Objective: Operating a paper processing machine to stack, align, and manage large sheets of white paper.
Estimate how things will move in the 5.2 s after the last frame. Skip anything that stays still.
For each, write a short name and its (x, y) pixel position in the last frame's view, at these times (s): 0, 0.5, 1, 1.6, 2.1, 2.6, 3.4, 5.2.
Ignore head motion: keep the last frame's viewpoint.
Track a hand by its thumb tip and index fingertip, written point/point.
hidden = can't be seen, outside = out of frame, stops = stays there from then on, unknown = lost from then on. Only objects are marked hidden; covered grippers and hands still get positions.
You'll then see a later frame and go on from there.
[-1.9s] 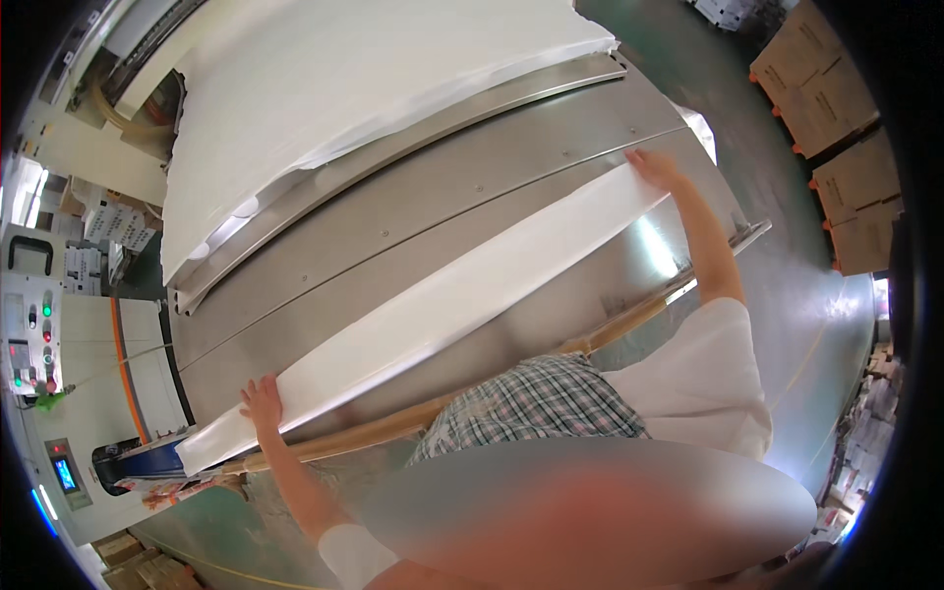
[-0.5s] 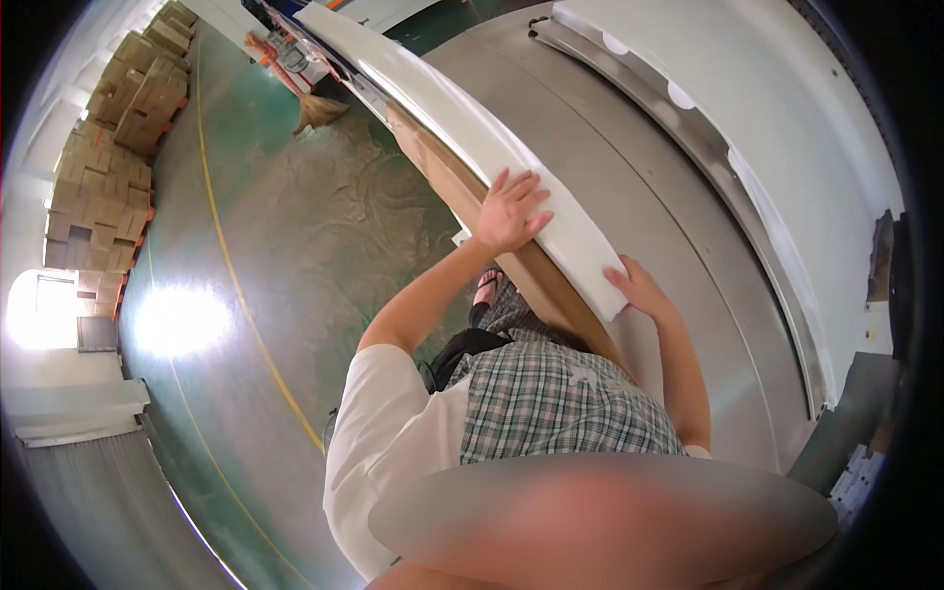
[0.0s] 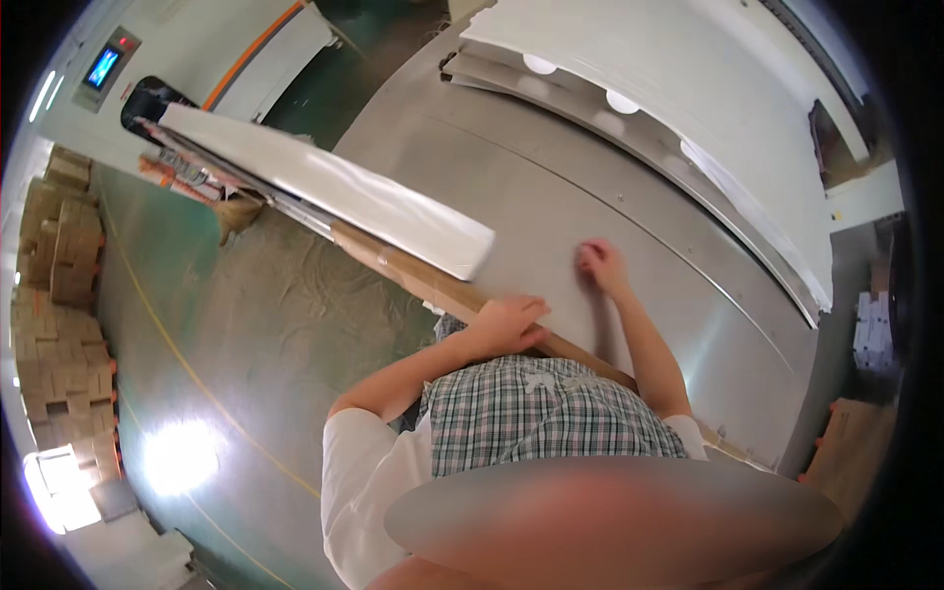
left hand: (545, 335)/(545, 314) (531, 336)/(537, 330) (526, 334)/(536, 331) (532, 333)/(536, 326) (527, 304)/(527, 302) (530, 295)/(521, 294) (544, 301)/(538, 296) (549, 306)/(544, 299)
right hand: (591, 248)/(588, 248) (694, 297)/(704, 292) (692, 297)/(702, 292) (682, 301)/(686, 300) (710, 404)/(714, 402) (713, 393)/(709, 395) (782, 387)/(808, 375) (817, 435)/(817, 442)

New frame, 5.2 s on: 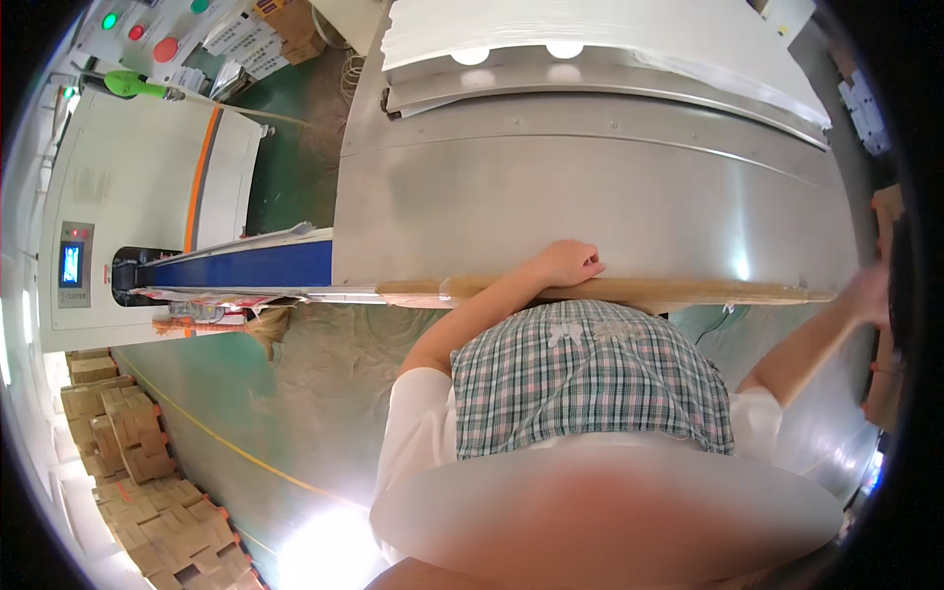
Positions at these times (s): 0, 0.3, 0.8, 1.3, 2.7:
left hand: (609, 273)/(601, 269) (604, 263)/(597, 259) (505, 236)/(493, 239) (491, 237)/(482, 239) (483, 242)/(474, 244)
right hand: (890, 273)/(892, 280) (844, 254)/(847, 256) (846, 282)/(846, 280) (838, 280)/(838, 281) (836, 284)/(836, 283)

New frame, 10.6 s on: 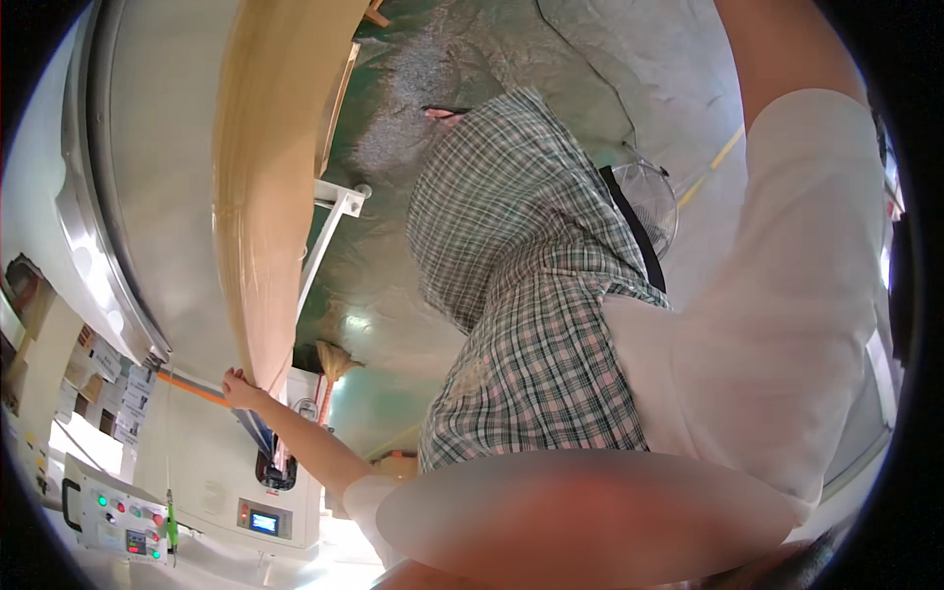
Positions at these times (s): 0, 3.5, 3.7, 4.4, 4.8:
left hand: (228, 371)/(233, 369) (228, 372)/(233, 367) (231, 357)/(235, 353) (220, 356)/(221, 355) (133, 348)/(132, 339)

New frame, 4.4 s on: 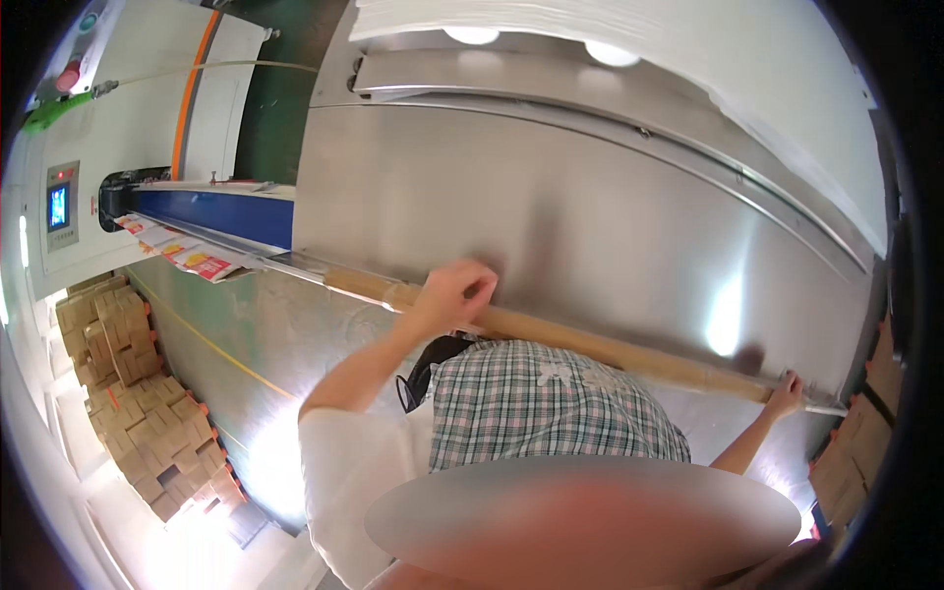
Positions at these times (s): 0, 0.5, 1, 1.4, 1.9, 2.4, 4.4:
long narrow stack of white paper: hidden hidden hidden (594, 42) (608, 43) (618, 50) (744, 183)
left hand: (483, 269)/(480, 268) (344, 21)/(355, 20) (349, 22)/(356, 21) (347, 27)/(355, 28) (476, 66)/(473, 9) (479, 72)/(472, 24) (490, 55)/(489, 7)
right hand: (793, 371)/(792, 371) (787, 376)/(787, 379) (788, 376)/(787, 380) (787, 370)/(787, 376) (802, 311)/(798, 313) (478, 21)/(479, 15) (859, 271)/(867, 261)

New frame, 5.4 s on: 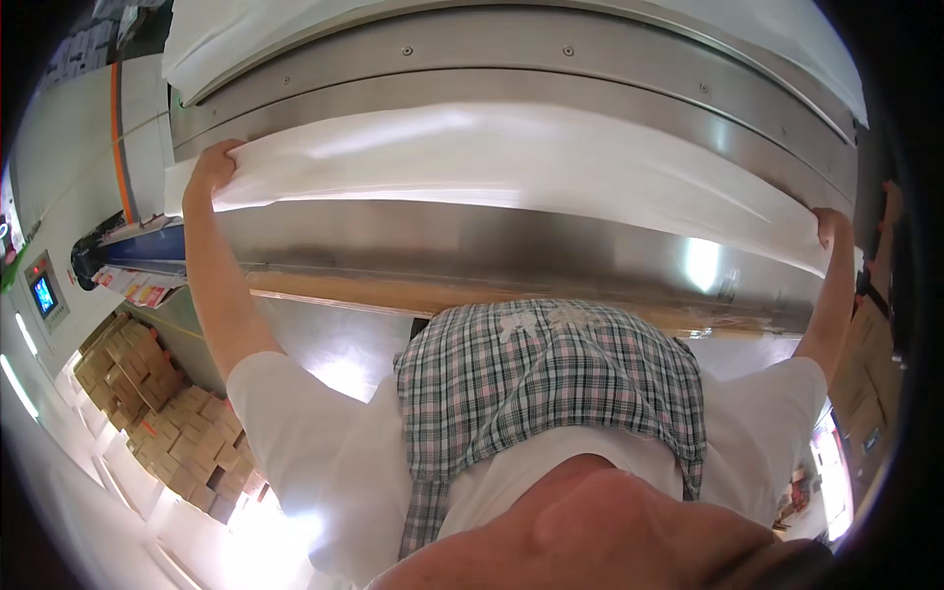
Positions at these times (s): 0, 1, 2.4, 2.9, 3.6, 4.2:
long narrow stack of white paper: (516, 153) (267, 313) (212, 275) (206, 283) (209, 283) (222, 281)
left hand: (220, 188)/(232, 166) (226, 314)/(225, 308) (196, 277)/(197, 274) (191, 283)/(193, 280) (180, 265)/(183, 255) (190, 264)/(187, 258)
right hand: (811, 250)/(797, 224) (273, 310)/(265, 301) (188, 256)/(187, 252) (181, 266)/(177, 260) (193, 283)/(186, 280) (230, 295)/(226, 292)

